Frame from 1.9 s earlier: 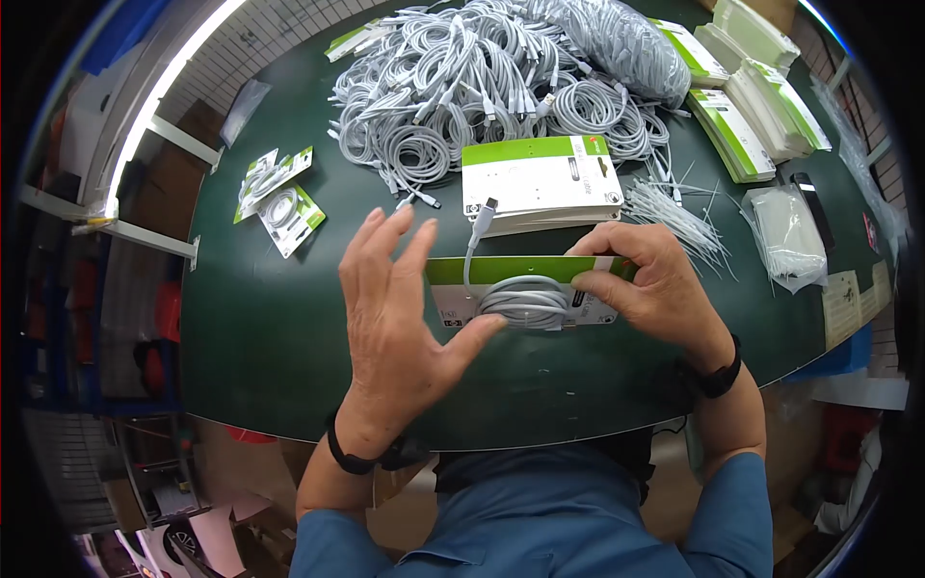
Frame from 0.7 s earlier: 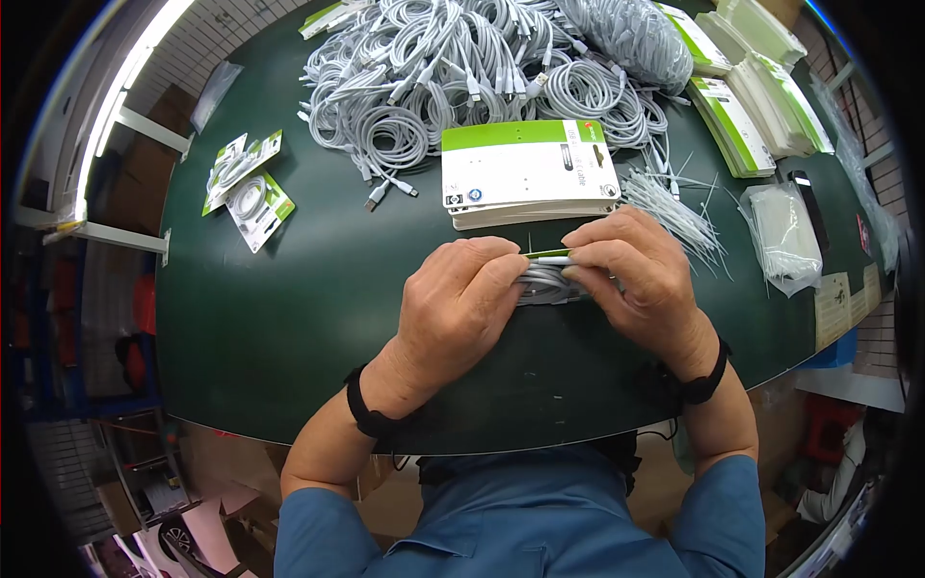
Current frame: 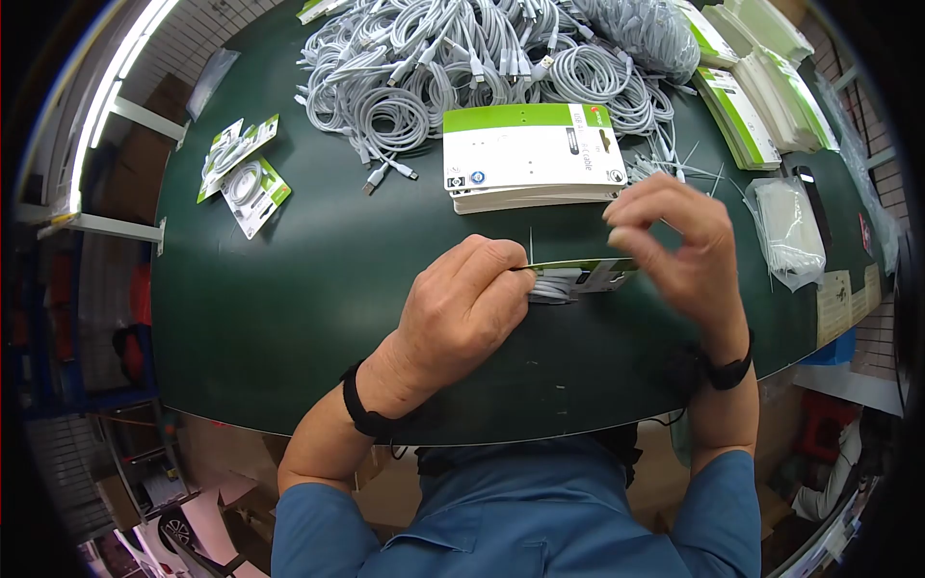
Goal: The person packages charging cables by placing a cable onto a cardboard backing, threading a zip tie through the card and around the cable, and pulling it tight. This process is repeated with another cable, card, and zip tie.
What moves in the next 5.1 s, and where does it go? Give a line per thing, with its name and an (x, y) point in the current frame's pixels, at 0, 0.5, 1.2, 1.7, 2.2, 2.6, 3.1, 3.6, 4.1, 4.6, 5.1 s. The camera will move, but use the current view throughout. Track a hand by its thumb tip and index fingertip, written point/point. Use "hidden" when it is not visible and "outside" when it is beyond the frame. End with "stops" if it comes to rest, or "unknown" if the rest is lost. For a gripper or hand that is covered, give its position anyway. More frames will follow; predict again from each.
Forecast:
green and white backing card: (555, 275) (569, 274) (587, 296) (589, 323) (593, 312) (591, 317) (590, 319) (594, 318) (595, 319) (589, 329) (551, 322)
coiled white charging cable: (546, 288) (555, 290) (572, 308) (581, 333) (581, 322) (581, 326) (579, 328) (583, 327) (582, 328) (568, 339) (547, 322)
white zip tie: hidden hidden (689, 163) (616, 214) (598, 236) (583, 244) (571, 252) (578, 279) (576, 310) (566, 278) hidden
left hand: (513, 281)/(523, 275) (511, 280)/(525, 279) (536, 303)/(548, 297) (546, 326)/(557, 321) (544, 314)/(557, 310) (542, 316)/(554, 316) (542, 316)/(552, 317) (542, 318)/(552, 317) (544, 317)/(554, 318) (524, 317)/(533, 319) (518, 298)/(524, 281)
right hand: (613, 236)/(621, 224) (671, 209)/(676, 204) (686, 174)/(689, 175) (615, 216)/(612, 229) (600, 215)/(592, 224) (581, 237)/(579, 239) (564, 256)/(562, 258) (580, 247)/(568, 254) (563, 268)/(555, 273) (589, 235)/(567, 222) (559, 294)/(560, 274)

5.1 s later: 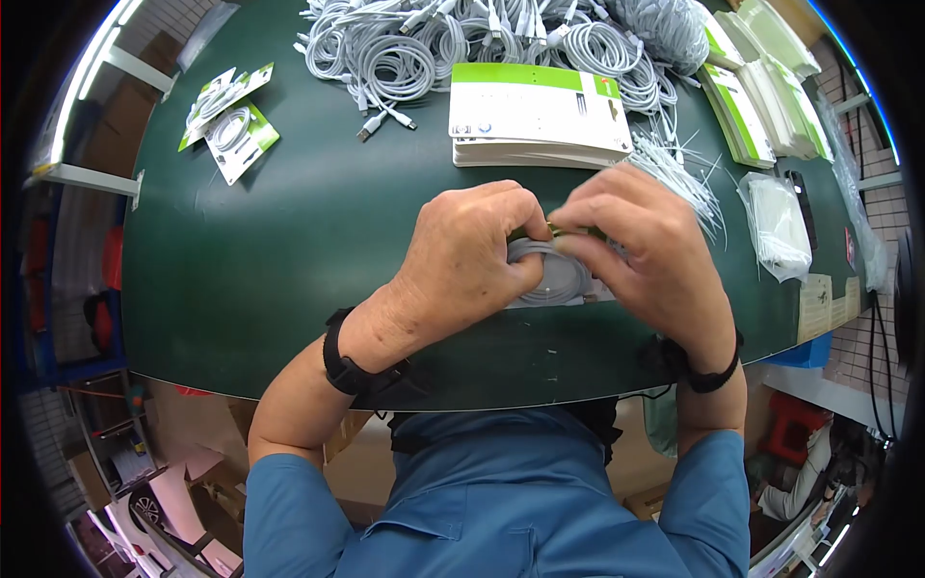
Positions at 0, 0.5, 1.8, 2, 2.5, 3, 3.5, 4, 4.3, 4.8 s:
green and white backing card: (556, 275) (551, 277) (574, 263) (576, 259) (573, 258) (564, 264) (564, 258) (568, 251) (566, 252) (554, 267)
coiled white charging cable: (552, 275) (547, 272) (571, 260) (570, 260) (567, 258) (561, 260) (561, 255) (560, 251) (559, 251) (554, 265)
white zip tie: hidden hidden (572, 182) (571, 177) (572, 166) (595, 251) (584, 233) (586, 245) (583, 245) (571, 228)
left hand: (520, 249)/(529, 231) (522, 248)/(529, 232) (535, 230)/(551, 201) (533, 232)/(547, 205) (531, 228)/(544, 206) (554, 226)/(555, 208) (536, 224)/(552, 209) (528, 223)/(547, 207) (525, 221)/(543, 206) (536, 228)/(548, 213)
right hand: (568, 244)/(572, 223) (558, 252)/(558, 224) (574, 159)/(585, 150) (573, 149)/(582, 142) (568, 162)/(572, 137) (584, 243)/(567, 224) (590, 252)/(579, 236) (591, 262)/(601, 266) (589, 256)/(594, 260) (582, 274)/(572, 252)

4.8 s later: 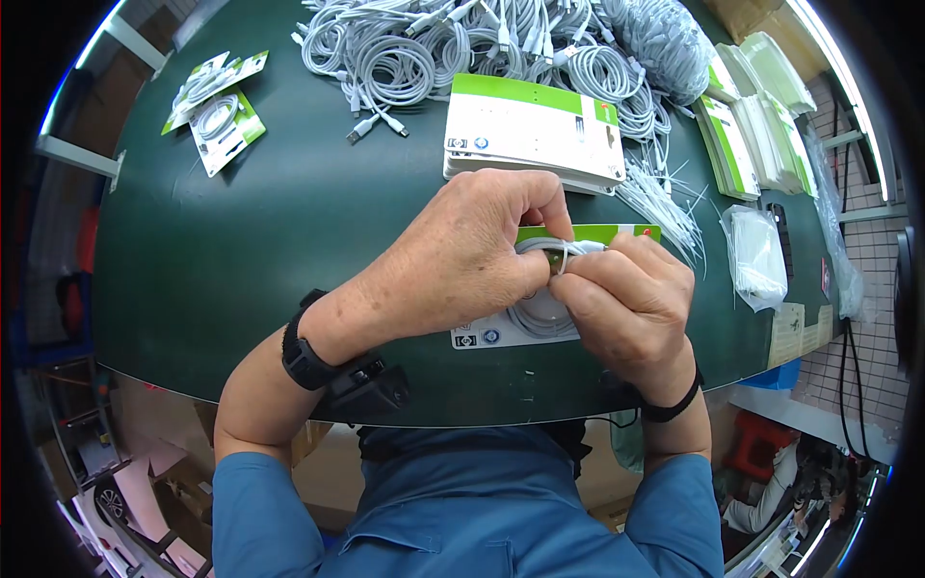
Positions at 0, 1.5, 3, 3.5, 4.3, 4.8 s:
green and white backing card: (543, 295) (580, 304) (580, 259) (577, 246) (592, 214) (587, 223)
coiled white charging cable: (543, 292) (564, 305) (570, 278) (569, 247) (581, 241) (580, 247)
left hand: (529, 254)/(542, 240) (540, 278)/(582, 253) (552, 257)/(558, 210) (548, 225)/(528, 127) (571, 214)/(555, 149) (585, 219)/(578, 189)
right hand: (570, 302)/(564, 282) (571, 254)/(591, 237) (609, 260)/(622, 203) (604, 243)/(609, 176) (608, 226)/(627, 169) (602, 231)/(613, 184)

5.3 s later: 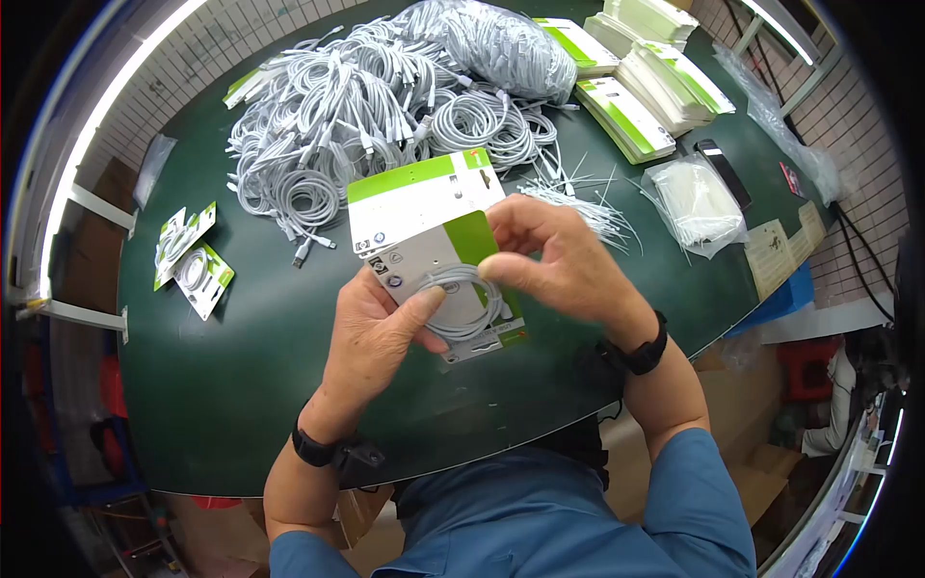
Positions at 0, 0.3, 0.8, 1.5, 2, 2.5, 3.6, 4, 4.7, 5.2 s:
green and white backing card: (448, 286) (421, 275) (420, 285) (361, 267) (384, 266) (378, 266) (368, 259) (363, 261) stops
coiled white charging cable: (460, 303) (428, 292) (433, 311) hidden hidden hidden hidden hidden hidden hidden
white zip tie: hidden hidden (556, 203) (517, 196) (509, 286) (473, 317) (466, 341) (469, 347) (454, 356) (446, 354)
left hand: (435, 287)/(433, 262) (400, 279)/(395, 258) (391, 284)/(414, 277) (381, 304)/(353, 267) (405, 304)/(382, 293) (404, 309)/(383, 301) (415, 321)/(390, 323) (429, 329)/(385, 344) stops
right hand: (478, 268)/(484, 241) (552, 221)/(556, 209) (553, 205)/(557, 206) (513, 201)/(519, 202) (483, 303)/(496, 285) (457, 336)/(461, 315) (445, 339)/(438, 330) (438, 344)/(436, 333) (434, 348)/(420, 346) (434, 339)/(416, 337)

